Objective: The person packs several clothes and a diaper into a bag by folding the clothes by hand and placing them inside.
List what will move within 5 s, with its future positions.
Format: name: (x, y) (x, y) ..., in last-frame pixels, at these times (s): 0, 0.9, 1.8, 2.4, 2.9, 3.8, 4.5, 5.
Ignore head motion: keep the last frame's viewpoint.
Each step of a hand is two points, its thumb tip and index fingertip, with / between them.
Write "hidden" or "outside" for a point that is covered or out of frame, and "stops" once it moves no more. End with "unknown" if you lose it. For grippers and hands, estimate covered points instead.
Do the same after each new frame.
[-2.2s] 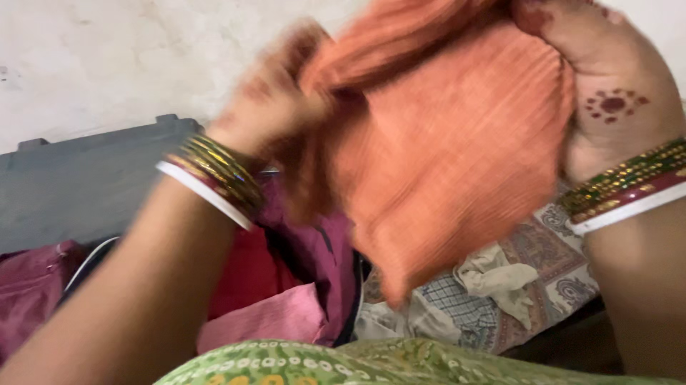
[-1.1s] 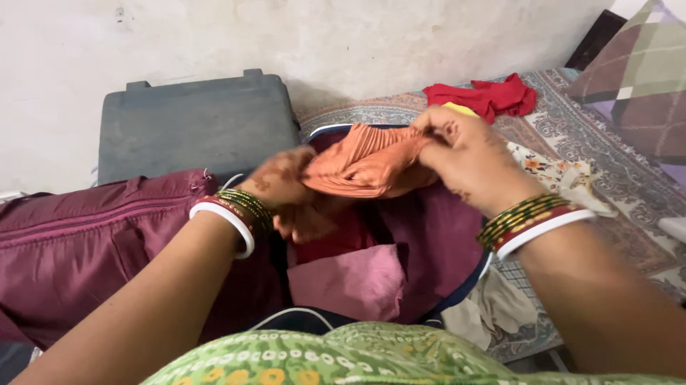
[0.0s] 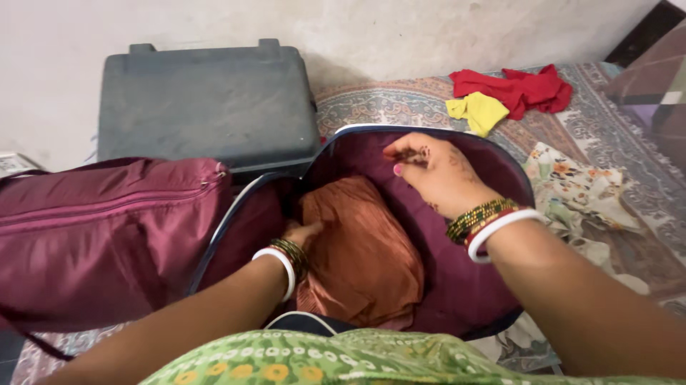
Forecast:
orange pleated garment: (359, 251) (371, 239) (649, 249) stops
pastel printed cloth diaper: (549, 201) (549, 201) (520, 205) (510, 207) (509, 206) (576, 159) (604, 139) (595, 117)
left hand: (323, 223)/(309, 225) (364, 264)/(348, 214) (447, 203)/(426, 183) (555, 183)/(547, 183) (546, 176)/(541, 175) (541, 108)/(547, 100) outside outside
right hand: (397, 169)/(387, 154) (432, 198)/(422, 185) (534, 193)/(530, 184) (524, 239)/(522, 230) (527, 225)/(530, 220) (615, 118)/(592, 119) outside (635, 218)/(641, 219)

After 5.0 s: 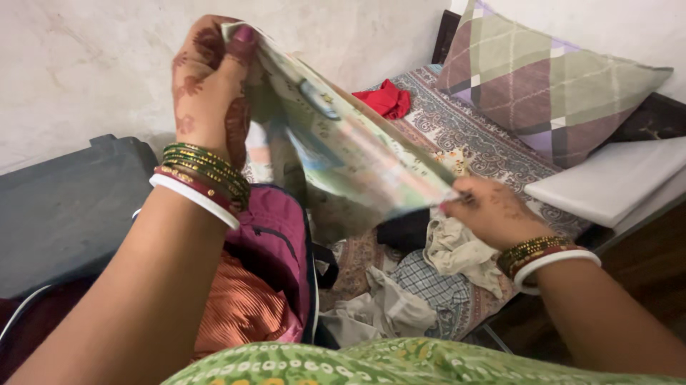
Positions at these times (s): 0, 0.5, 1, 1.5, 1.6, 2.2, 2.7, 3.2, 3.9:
pastel printed cloth diaper: (343, 155) (386, 224) (438, 212) (369, 167) (357, 168) (367, 149) (382, 228) (369, 198) (393, 156)
left hand: (248, 34)/(252, 36) (314, 168)/(311, 159) (363, 226)/(358, 220) (236, 101)/(236, 69) (242, 107)/(242, 89) (219, 95)/(227, 101) (379, 136)/(380, 122) (377, 124)/(381, 116) (327, 97)/(344, 89)
right hand: (438, 214)/(450, 211) (501, 131)/(488, 125) (558, 65)/(559, 65) (533, 120)/(518, 120) (514, 141)/(504, 150) (513, 90)/(514, 103) (415, 120)/(409, 124) (392, 177)/(386, 170) (432, 104)/(426, 115)

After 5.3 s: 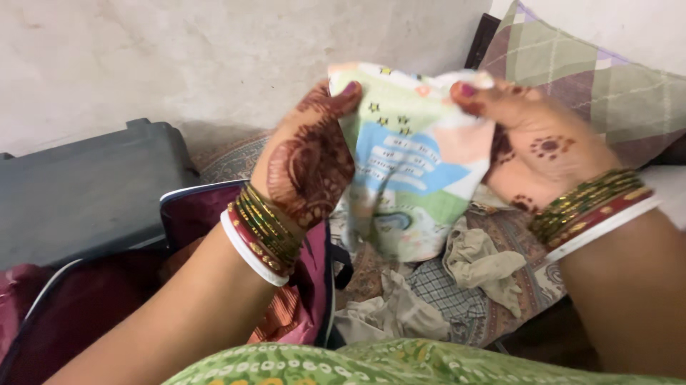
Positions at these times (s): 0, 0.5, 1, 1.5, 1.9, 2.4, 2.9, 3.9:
pastel printed cloth diaper: (409, 160) (110, 180) (182, 298) (282, 367) (275, 370) (276, 357) (277, 374) (272, 330)
plain white garment: (407, 310) (407, 310) (407, 310) (407, 310) (407, 310) (407, 310) (407, 310) (386, 202)
left hand: (354, 86)/(369, 83) (117, 53)/(73, 7) (147, 255)/(140, 243) outside (253, 347)/(257, 321) outside/(297, 364) outside/(290, 361) (318, 234)/(317, 242)
right hand: (465, 89)/(448, 94) (342, 45)/(360, 22) (276, 231)/(278, 218) (350, 382)/(340, 362) (324, 320)/(320, 304) (319, 315)/(316, 297) (377, 252)/(370, 243) (413, 193)/(409, 190)

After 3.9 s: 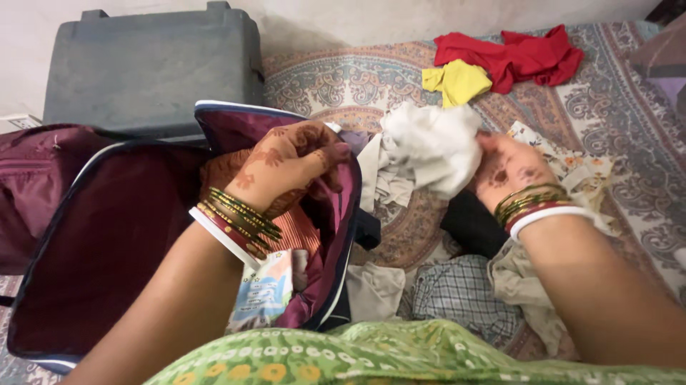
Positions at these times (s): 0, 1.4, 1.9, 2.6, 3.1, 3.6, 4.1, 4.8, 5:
plain white garment: (434, 144) (437, 115) (606, 74) (488, 182) (445, 73) (498, 127) (502, 10) (472, 82) (443, 66)
left hand: (343, 155)/(340, 164) outside (424, 17)/(421, 18) (419, 29)/(469, 54) (423, 31)/(472, 64) (405, 110)/(429, 111) outside outside outside
right hand: (470, 143)/(466, 138) (522, 52)/(510, 40) outside (653, 1)/(633, 10) (486, 70)/(473, 76) outside outside outside outside

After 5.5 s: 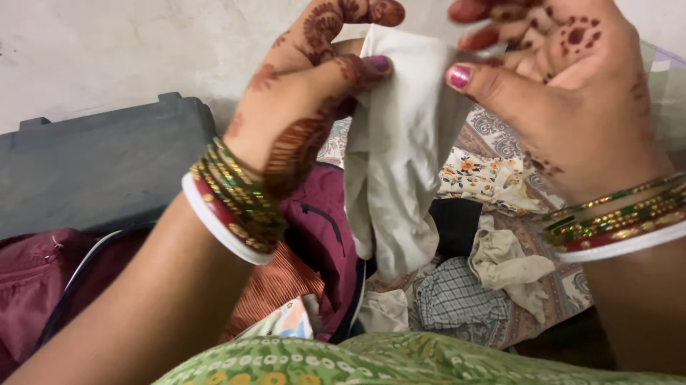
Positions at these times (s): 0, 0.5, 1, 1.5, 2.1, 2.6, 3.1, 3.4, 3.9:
plain white garment: (399, 144) (373, 173) (272, 224) (302, 284) (308, 324) (321, 324) (287, 332) stops
cream garment with faint print: (508, 269) (508, 269) (508, 269) (508, 269) (508, 269) (508, 269) (520, 269) (524, 268) (503, 272)
left hand: (378, 65)/(388, 19) (312, 94)/(329, 42) (251, 125)/(261, 102) (225, 283)/(237, 269) (279, 305)/(280, 295) (305, 377)/(330, 318) (323, 268)/(319, 259) (349, 200)/(332, 212) (370, 200)/(348, 220)
right hand: (460, 69)/(468, 2) (411, 120)/(404, 89) (321, 246)/(313, 216) (348, 255)/(345, 237) (338, 271)/(340, 251) (368, 378)/(374, 334) (456, 235)/(459, 233) (471, 286)/(478, 272) (486, 247)/(490, 245)

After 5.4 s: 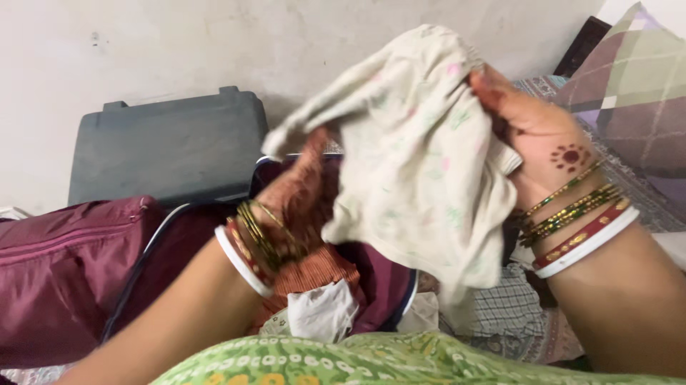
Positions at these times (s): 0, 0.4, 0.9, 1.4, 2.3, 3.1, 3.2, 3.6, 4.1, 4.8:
cream garment with faint print: (418, 160) (345, 149) (318, 227) (312, 299) (334, 330) (345, 328) (340, 337) (330, 346) stops
blue checked garment: (509, 303) (509, 303) (509, 303) (509, 303) (509, 303) (509, 303) (509, 303) (509, 303) (514, 318) (435, 129)
left hand: (324, 122)/(348, 121) (244, 121)/(249, 103) (230, 208)/(234, 171) (256, 311)/(271, 296) (332, 338)/(375, 318) (346, 365)/(371, 322) (356, 348)/(370, 308) (378, 272)/(373, 246) (379, 282)/(365, 253) (310, 176)/(354, 190)
right hand: (482, 83)/(447, 73) (457, 115)/(444, 116) (392, 182)/(394, 165) (384, 270)/(372, 257) (443, 271)/(441, 244) (478, 246)/(482, 224) (485, 258)/(483, 252) (458, 356)/(455, 334) (470, 343)/(471, 333) (468, 122)/(469, 87)

